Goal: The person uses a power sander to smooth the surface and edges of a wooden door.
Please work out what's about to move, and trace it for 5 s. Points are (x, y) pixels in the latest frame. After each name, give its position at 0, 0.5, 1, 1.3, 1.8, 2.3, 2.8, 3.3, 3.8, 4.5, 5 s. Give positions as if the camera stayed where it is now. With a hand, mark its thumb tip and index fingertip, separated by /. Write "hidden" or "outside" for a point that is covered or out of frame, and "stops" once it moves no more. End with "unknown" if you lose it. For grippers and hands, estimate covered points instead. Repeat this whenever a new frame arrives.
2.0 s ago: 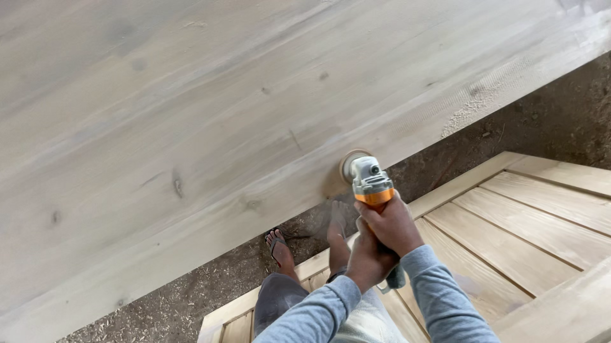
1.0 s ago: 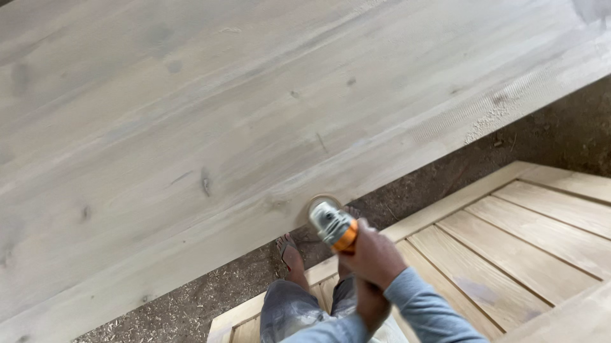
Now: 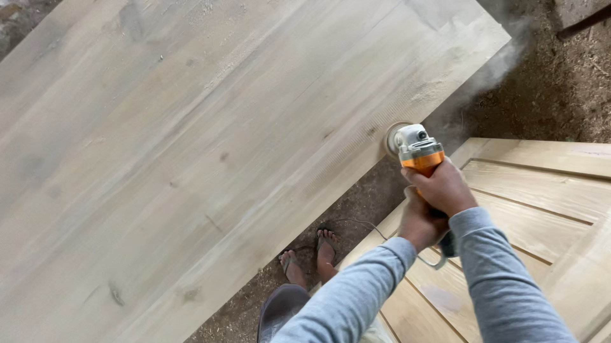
orange and silver power sander: (422, 157) (346, 215) (349, 195) (432, 131) (528, 45) (519, 50) (465, 100) (405, 158) (324, 218) (472, 88) (533, 22)
left hand: (458, 215)/(435, 195) (387, 263)/(368, 238) (420, 229)/(401, 211) (518, 162)/(491, 149) (571, 92)/(540, 85) (574, 92)/(533, 80) (515, 142)/(477, 130) (462, 187)/(421, 178) (391, 216)/(372, 210) (549, 101)/(530, 97) (602, 57)/(559, 49)
right hand: (406, 172)/(424, 168) (333, 232)/(355, 219) (349, 214)/(361, 194) (437, 146)/(454, 127) (519, 51)/(534, 50) (509, 62)/(522, 60) (456, 111)/(468, 106) (396, 173)/(408, 160) (329, 233)/(340, 207) (470, 106)/(488, 88) (521, 39)/(532, 36)

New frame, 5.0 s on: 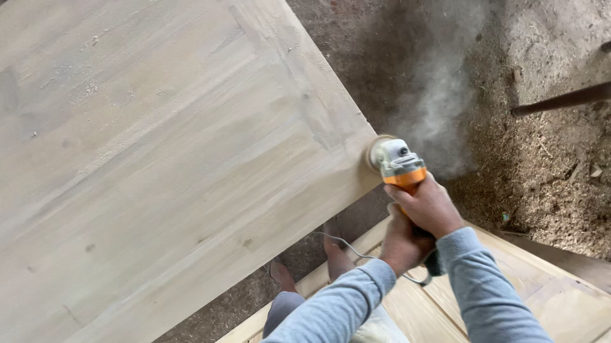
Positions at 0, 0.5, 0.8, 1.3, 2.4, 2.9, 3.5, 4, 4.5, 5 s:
orange and silver power sander: (404, 173) (329, 203) (272, 231) (334, 177) (364, 149) (307, 204) (305, 209) (205, 282) (176, 319) (264, 262)
left hand: (444, 233)/(421, 205) (366, 257)/(342, 233) (317, 270)/(298, 250) (389, 218)/(373, 201) (399, 211)/(376, 186) (357, 242)/(332, 222) (352, 256)/(325, 237) (247, 318)/(230, 299) (237, 331)/(233, 318) (317, 298)/(305, 277)
right hand: (389, 188)/(407, 181) (314, 218)/(330, 206) (264, 249)/(286, 235) (327, 195)/(351, 183) (349, 163)/(362, 157) (302, 222)/(325, 210) (292, 228)/(310, 214) (197, 302)/(219, 281) outside/(187, 315) (254, 282)/(278, 260)

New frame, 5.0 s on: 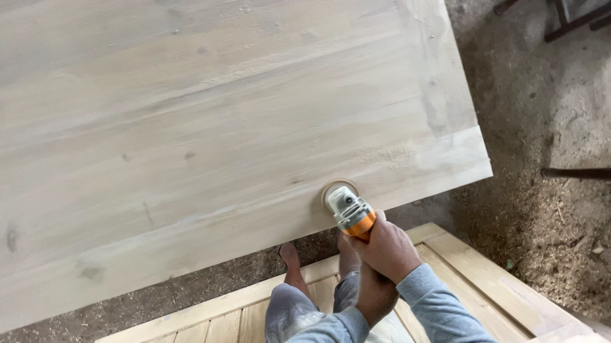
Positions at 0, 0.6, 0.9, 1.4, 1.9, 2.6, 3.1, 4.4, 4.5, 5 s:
orange and silver power sander: (357, 220) (475, 192) (469, 200) (347, 232) (404, 179) (455, 148) (480, 108) (461, 93) (464, 111) (457, 28)
left hand: (408, 265)/(394, 245) (501, 251)/(475, 224) (485, 266)/(466, 233) (385, 278)/(366, 252) (448, 225)/(421, 201) (504, 187)/(472, 169) (542, 133)/(507, 123) (536, 68)/(497, 84) (536, 77)/(499, 92) outside
right hand: (346, 236)/(369, 223) (458, 200)/(474, 197) (451, 207)/(458, 206) (337, 245)/(359, 237) (394, 192)/(415, 186) (450, 163)/(464, 155) (478, 123)/(496, 110) (477, 107)/(466, 90) (483, 121)/(471, 105) (475, 30)/(455, 17)

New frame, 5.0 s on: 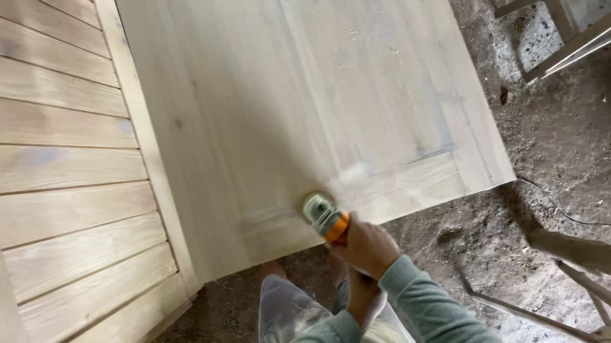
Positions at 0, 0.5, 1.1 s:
orange and silver power sander: (334, 226) (423, 191) (481, 172)
left hand: (390, 261)/(368, 240) (482, 235)/(453, 211) (540, 226)/(502, 199)
right hand: (331, 242)/(348, 226) (413, 209)/(431, 199) (465, 186)/(484, 183)

